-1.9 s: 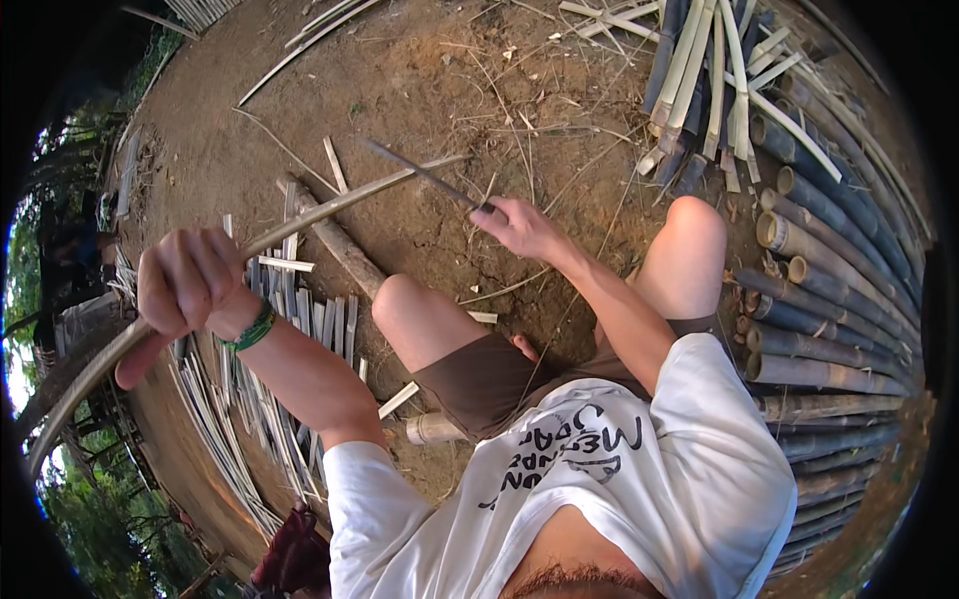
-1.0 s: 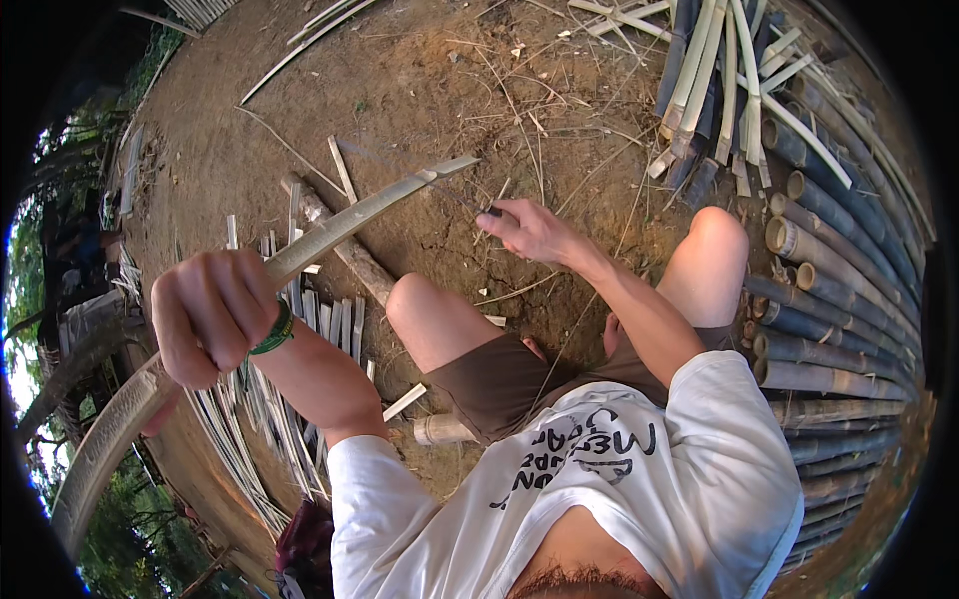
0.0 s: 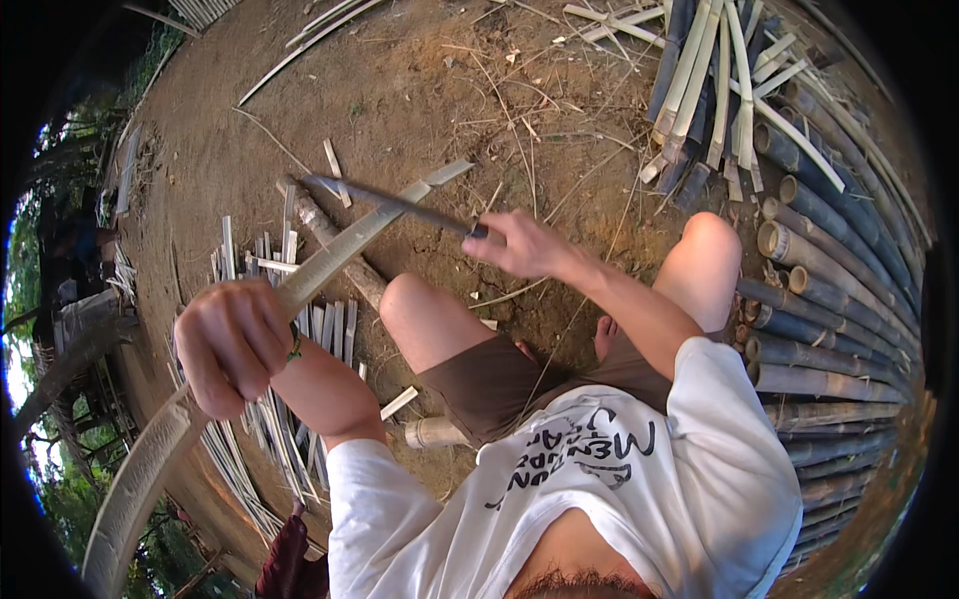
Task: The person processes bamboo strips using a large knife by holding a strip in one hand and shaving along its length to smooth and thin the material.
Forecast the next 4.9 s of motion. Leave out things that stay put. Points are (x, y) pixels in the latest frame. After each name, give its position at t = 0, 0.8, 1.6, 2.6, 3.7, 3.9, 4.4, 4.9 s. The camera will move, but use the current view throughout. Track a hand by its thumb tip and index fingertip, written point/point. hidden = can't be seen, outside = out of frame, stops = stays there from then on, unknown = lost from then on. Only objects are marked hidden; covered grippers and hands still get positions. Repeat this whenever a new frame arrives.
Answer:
large knife with wooden handle: (420, 211) (452, 193) (470, 175) (509, 172) (457, 181) (422, 178) (492, 191) (480, 184)
long bamboo strip with dark back: (322, 265) (361, 266) (357, 250) (250, 152) (262, 179) (261, 183) (261, 153) (258, 146)
left hand: (225, 416)/(233, 391) (277, 457)/(278, 430) (248, 442)/(266, 415) (55, 250)/(133, 163) (65, 311)/(127, 221) (67, 315)/(116, 229) (55, 257)/(111, 182) (55, 237)/(110, 173)
right hand: (470, 249)/(493, 255) (498, 221)/(516, 234) (498, 204)/(518, 215) (505, 184)/(512, 211) (456, 211)/(470, 235) (442, 224)/(453, 245) (488, 211)/(497, 232) (472, 203)/(480, 226)

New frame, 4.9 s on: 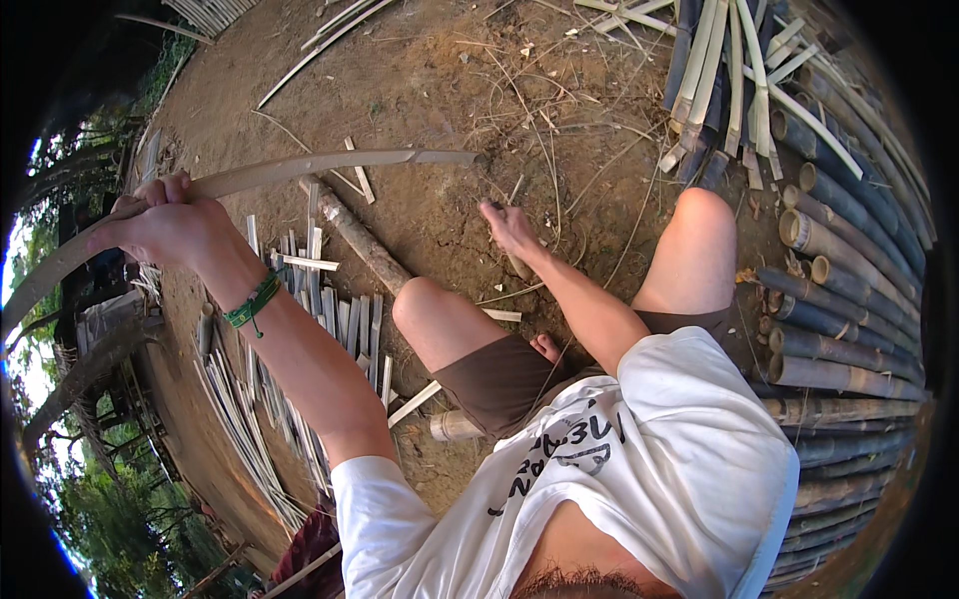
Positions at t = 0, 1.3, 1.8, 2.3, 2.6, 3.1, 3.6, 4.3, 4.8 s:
large knife with wooden handle: (487, 187) (536, 224) (551, 208) (544, 219) (542, 221) (543, 230) stops
long bamboo strip with dark back: (270, 172) (371, 349) (308, 401) hidden hidden hidden hidden hidden hidden
wide bamboo strip with a node: (758, 63) (758, 63) (758, 63) (758, 63) (758, 63) (758, 63) (741, 39) (687, 0) (413, 257)
left hand: (88, 262)/(136, 205) (333, 425)/(341, 414) (302, 481)/(321, 469) (444, 344)/(421, 348) (395, 344)/(384, 346) (348, 331)/(339, 321) (343, 350)/(332, 338) (384, 310)/(369, 291) (410, 308)/(401, 284)
right hand: (483, 207)/(494, 229) (542, 253)/(560, 243) (557, 237)/(576, 224) (559, 266)/(569, 241) (559, 271)/(569, 251) (635, 100)/(639, 105) (741, 138)/(749, 148) (706, 86)/(696, 87) (490, 316)/(495, 322)

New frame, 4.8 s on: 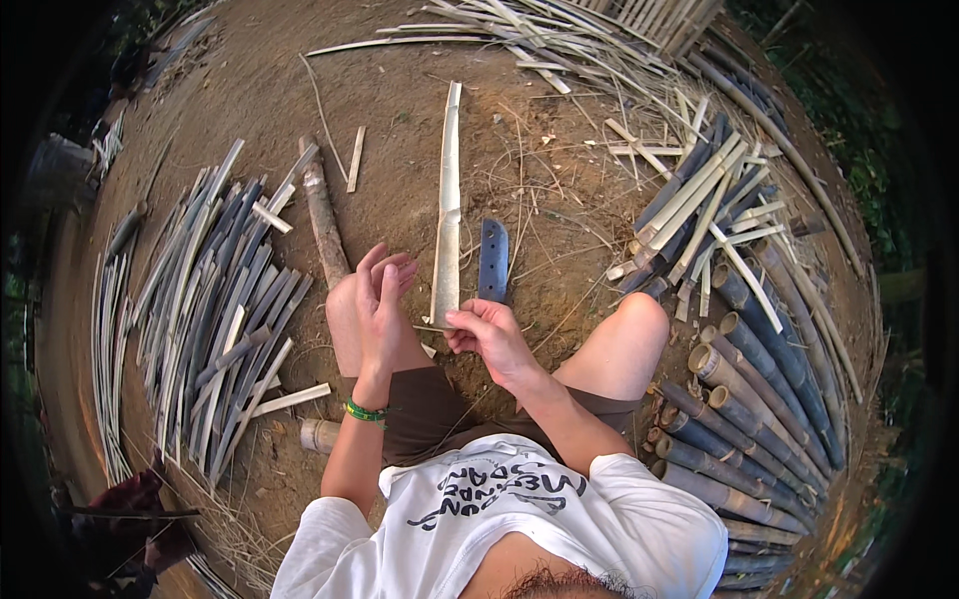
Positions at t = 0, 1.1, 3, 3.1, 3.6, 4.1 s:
large knife with wooden handle: (493, 277) (491, 277) (481, 226) (477, 220) (436, 204) (459, 211)
wide bamboo strip with a node: (450, 210) (341, 133) hidden hidden hidden hidden
left hand: (388, 266)/(385, 245) (296, 166)/(282, 162) unknown
right hand: (451, 312)/(451, 321) (480, 336)/(500, 311) (473, 283)/(483, 273) (476, 283)/(484, 272) (466, 277)/(471, 271) (470, 267)/(472, 276)

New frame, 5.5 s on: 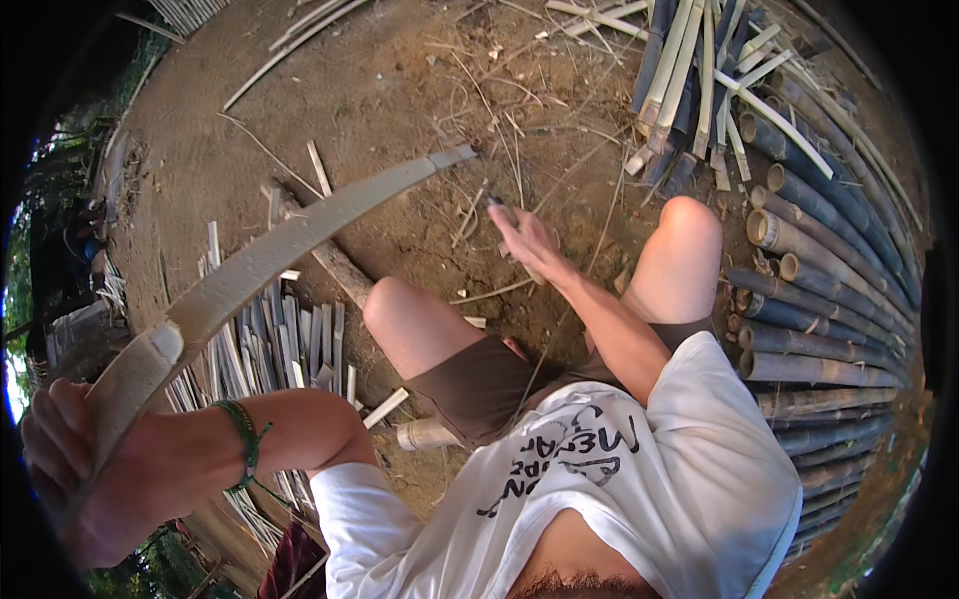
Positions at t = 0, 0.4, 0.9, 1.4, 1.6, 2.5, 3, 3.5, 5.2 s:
large knife with wooden handle: (487, 192) (442, 175) (466, 180) (388, 204) (448, 171) (499, 170) (424, 134) (315, 175) (494, 178)
wide bamboo strip with a node: (255, 265) (249, 267) (255, 255) (234, 249) (233, 237) (211, 177) (195, 139) (175, 179) (185, 114)
right hand: (494, 212)/(506, 235) (477, 208)/(492, 226) (499, 205)/(508, 219) (448, 248)/(464, 258) (466, 211)/(479, 232) (500, 188)/(496, 216) (458, 202)/(463, 234) (391, 268)/(409, 274) (498, 186)/(509, 219)

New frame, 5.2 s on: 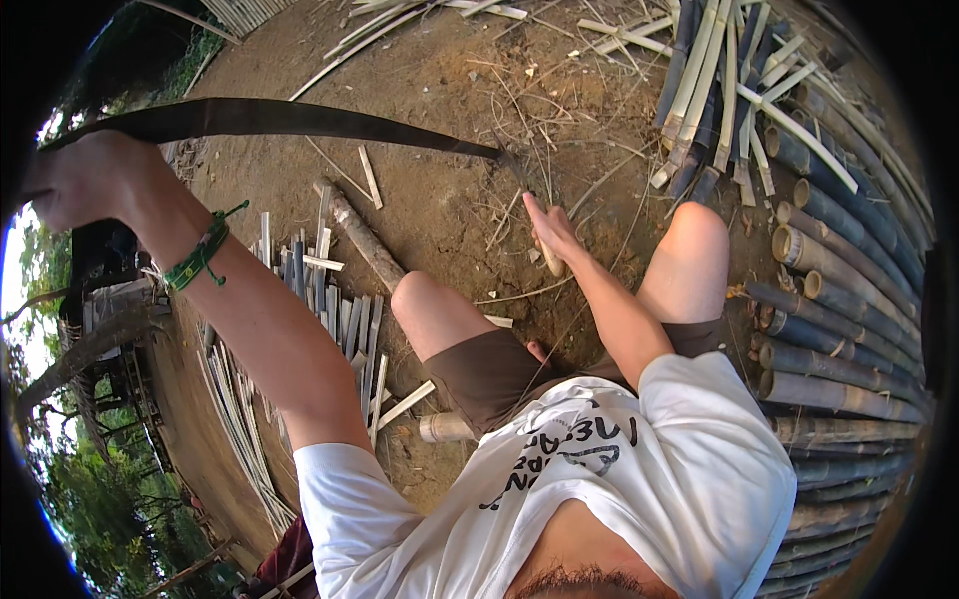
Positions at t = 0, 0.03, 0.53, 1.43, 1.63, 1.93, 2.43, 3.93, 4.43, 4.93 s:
large knife with wooden handle: (524, 187) (524, 186) (479, 171) (302, 201) (348, 188) (337, 196) (383, 188) (464, 150) (464, 148) (449, 158)
wide bamboo strip with a node: (255, 115) (256, 112) (228, 124) (274, 188) (286, 206) (286, 211) (264, 240) (267, 208) stops
right hand: (527, 194)/(538, 226) (526, 195)/(535, 226) (503, 204)/(511, 240) (377, 294)/(410, 293) (389, 254)/(417, 265) (390, 262)/(416, 260) (418, 240)/(446, 251) (494, 166)/(489, 200) (474, 176)/(495, 198) (474, 182)/(497, 199)

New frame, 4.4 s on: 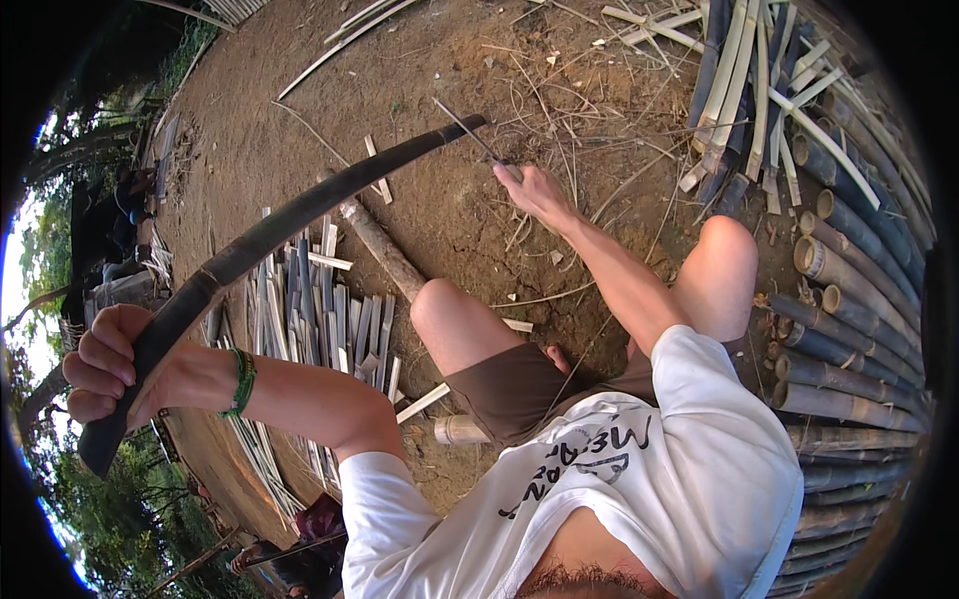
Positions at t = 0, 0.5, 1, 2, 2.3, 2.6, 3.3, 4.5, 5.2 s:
large knife with wooden handle: (482, 147) (467, 160) (477, 178) (523, 189) (438, 198) (293, 255) (349, 229) (489, 167) (502, 201)
wide bamboo strip with a node: (258, 243) (258, 246) (260, 253) (233, 226) (210, 244) (197, 272) (241, 267) (242, 207) (231, 197)
left hand: (80, 401)/(117, 412) (75, 419)/(116, 420) (84, 424)/(119, 420) (81, 443)/(92, 354) (53, 441)/(88, 364) (58, 468)/(90, 396) (86, 481)/(104, 422) (55, 454)/(67, 375) (36, 410)/(59, 337)
right hand: (495, 179)/(516, 202) (496, 187)/(520, 204) (503, 209)/(518, 233) (521, 212)/(530, 240) (457, 259)/(471, 272) (367, 330)/(396, 302) (408, 290)/(434, 271) (489, 194)/(505, 219) (505, 233)/(521, 253)

